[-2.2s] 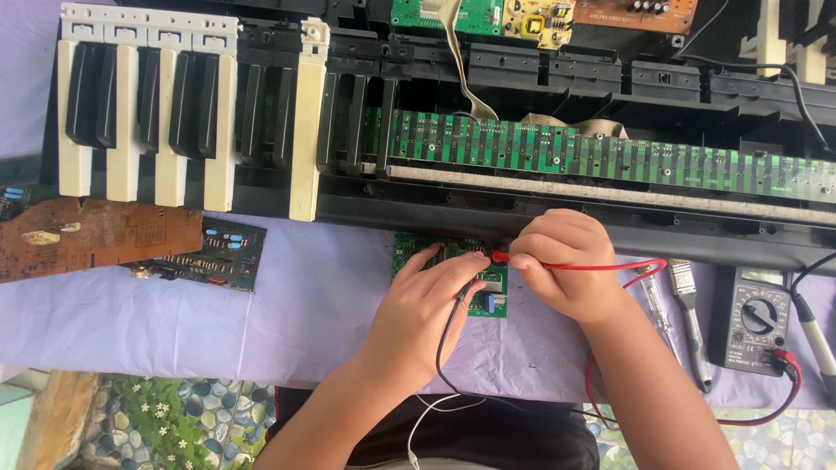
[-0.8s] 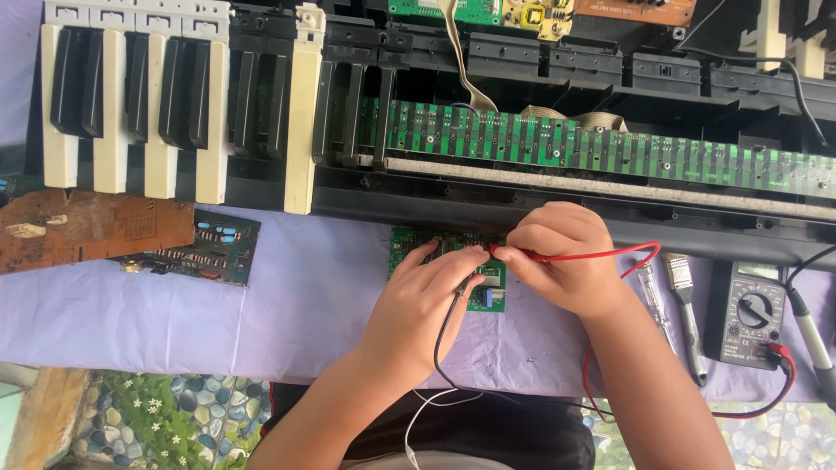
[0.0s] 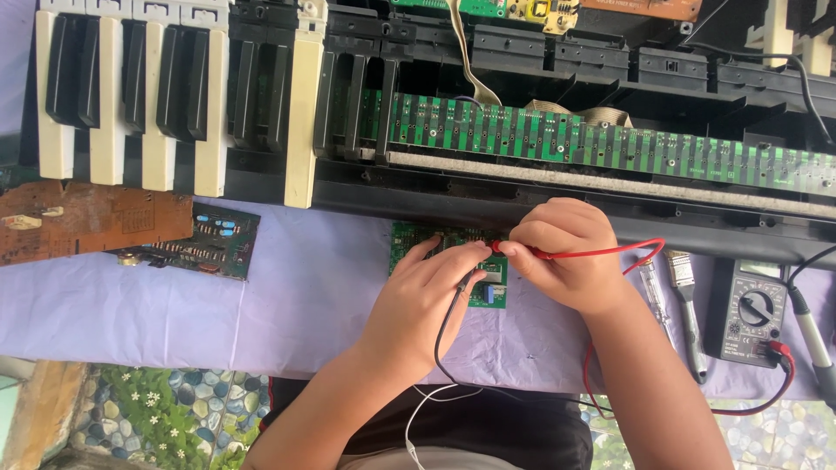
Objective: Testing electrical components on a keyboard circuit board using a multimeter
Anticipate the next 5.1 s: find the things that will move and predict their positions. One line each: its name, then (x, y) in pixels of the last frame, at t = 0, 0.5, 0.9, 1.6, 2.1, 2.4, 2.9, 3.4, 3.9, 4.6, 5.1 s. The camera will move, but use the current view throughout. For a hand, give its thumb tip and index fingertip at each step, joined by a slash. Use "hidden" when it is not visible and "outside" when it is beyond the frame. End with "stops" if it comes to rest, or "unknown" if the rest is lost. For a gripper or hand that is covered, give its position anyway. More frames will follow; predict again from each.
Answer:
red multimeter probe with lead: (513, 249) (530, 259) (523, 254) (521, 256) (522, 258) (515, 261) stops
black multimeter probe with lead: (468, 277) (466, 278) (467, 276) (469, 278) (464, 276) (446, 268) (445, 268) (450, 271) (452, 270) stops
left hand: (486, 269)/(492, 253) (485, 277)/(492, 258) (483, 274)/(492, 256) (487, 277)/(494, 262) (480, 275)/(489, 260) (459, 267)/(472, 249) (463, 267)/(471, 252) (467, 269)/(476, 254) (467, 269)/(477, 253) stops
right hand: (504, 234)/(508, 246) (511, 222)/(539, 268) (502, 226)/(526, 258) (498, 232)/(514, 257) (503, 232)/(518, 258) (504, 238)/(515, 261) (500, 237)/(513, 258) (500, 236)/(511, 255) stops

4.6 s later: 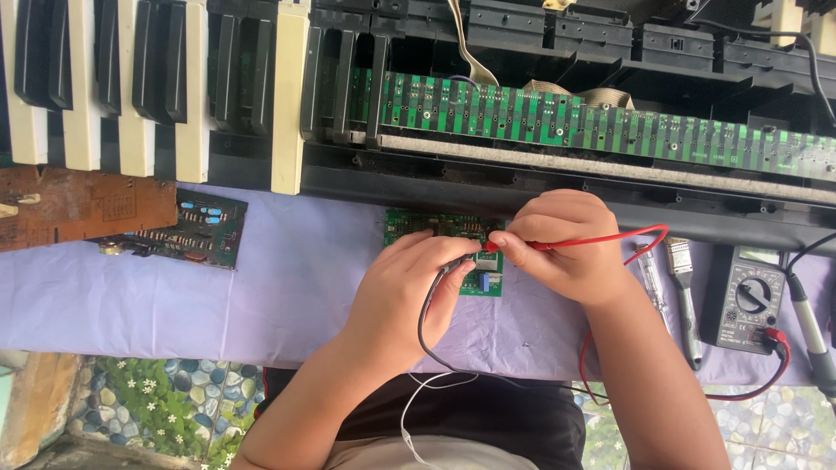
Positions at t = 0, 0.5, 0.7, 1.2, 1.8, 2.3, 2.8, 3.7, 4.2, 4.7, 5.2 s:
right hand: (494, 223)/(506, 243) (493, 224)/(505, 241) (494, 225)/(503, 243) (495, 221)/(506, 243) (503, 213)/(513, 231) stops

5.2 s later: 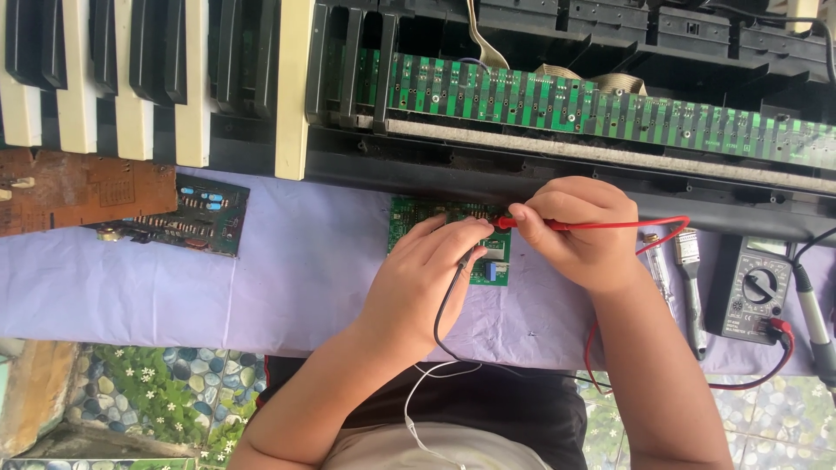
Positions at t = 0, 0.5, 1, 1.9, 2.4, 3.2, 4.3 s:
red multimeter probe with lead: (525, 223) (523, 224) (542, 224) (544, 251) (543, 249) (518, 273) (491, 291)
black multimeter probe with lead: (466, 256) (466, 255) (450, 248) (463, 274) (439, 279) stops
left hand: (486, 245)/(494, 229) (483, 245)/(495, 228) (464, 242)/(479, 223) (470, 278)/(486, 264) (443, 295)/(462, 271) (435, 297)/(449, 280) (437, 295)/(446, 281)
right hand: (514, 202)/(525, 217) (508, 204)/(519, 218) (542, 188)/(545, 226) (533, 221)/(553, 259) (529, 224)/(561, 253) (517, 261)/(533, 269) (463, 314)/(488, 295)

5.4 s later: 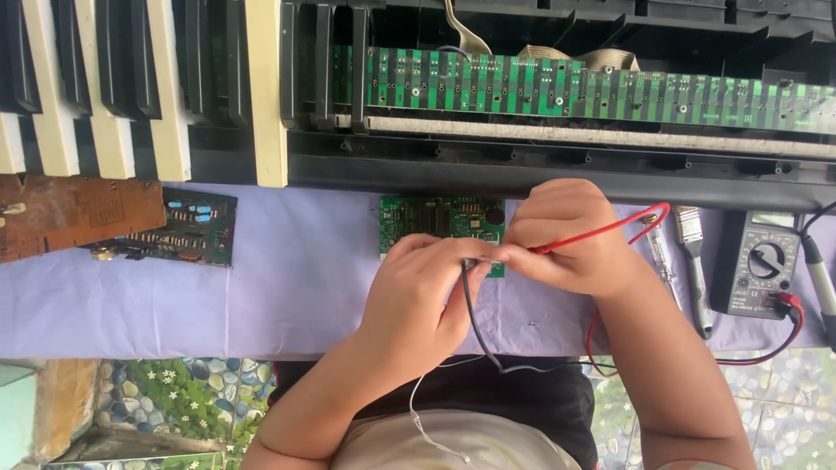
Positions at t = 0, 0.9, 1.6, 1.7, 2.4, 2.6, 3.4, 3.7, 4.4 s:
red multimeter probe with lead: (517, 255) (525, 294) (540, 291) (539, 290) (529, 295) (532, 297) stops
black multimeter probe with lead: (469, 264) (445, 273) (453, 263) (454, 259) (470, 264) stops
left hand: (485, 270)/(489, 261) (464, 271)/(475, 259) (473, 268)/(482, 243) (473, 267)/(481, 242) (486, 268)/(494, 246) stops
right hand: (491, 253)/(517, 252) (512, 289)/(511, 287) (544, 284)/(541, 286) (530, 295)/(531, 289) (513, 298)/(522, 295) (519, 296)/(525, 293) (516, 296)/(524, 293) (530, 294)/(535, 297) (523, 293)/(530, 291)

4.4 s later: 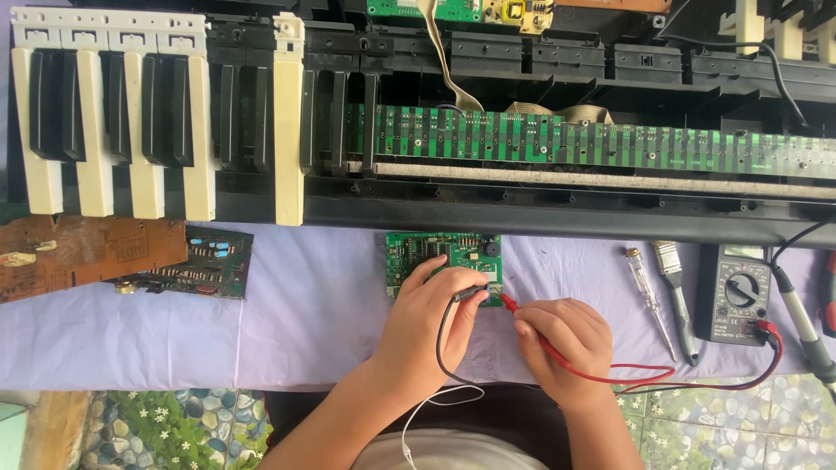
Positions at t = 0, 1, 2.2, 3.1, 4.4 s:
red multimeter probe with lead: (526, 324) (506, 296) (462, 298) (460, 290) (513, 372)
black multimeter probe with lead: (466, 292) (378, 284) (409, 296) (418, 300) (516, 425)
left hand: (480, 298)/(483, 280) (406, 282)/(404, 268) (427, 283)/(433, 279) (431, 280)/(439, 274) (521, 405)/(535, 378)
right hand: (514, 322)/(520, 320) (499, 297)/(500, 284) (457, 294)/(453, 293) (455, 293)/(448, 279) (507, 408)/(506, 391)

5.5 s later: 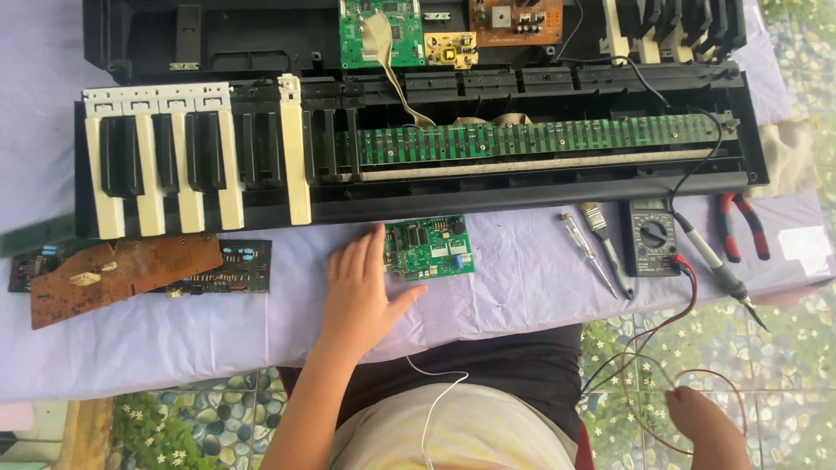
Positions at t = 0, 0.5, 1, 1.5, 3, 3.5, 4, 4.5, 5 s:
red multimeter probe with lead: (679, 392) (649, 374) (475, 364) (452, 274) (418, 259) (422, 260) (417, 252) stops
black multimeter probe with lead: (673, 389) (641, 370) (448, 353) (359, 287) (370, 271) (368, 270) (368, 263) (376, 260) (378, 263)
left hand: (424, 287)/(380, 226) (421, 289)/(379, 229) (460, 368)/(454, 320) (375, 288)/(367, 276) (374, 270)/(376, 276) (372, 269)/(376, 273) (372, 264)/(383, 263) (379, 261)/(387, 267) (382, 263)/(389, 272)
right hand: (664, 395)/(667, 397) (648, 379)/(635, 379) (453, 372)/(454, 359) (478, 290)/(467, 284) (422, 273)/(415, 262) (428, 273)/(421, 262) (419, 263)/(414, 254) stops

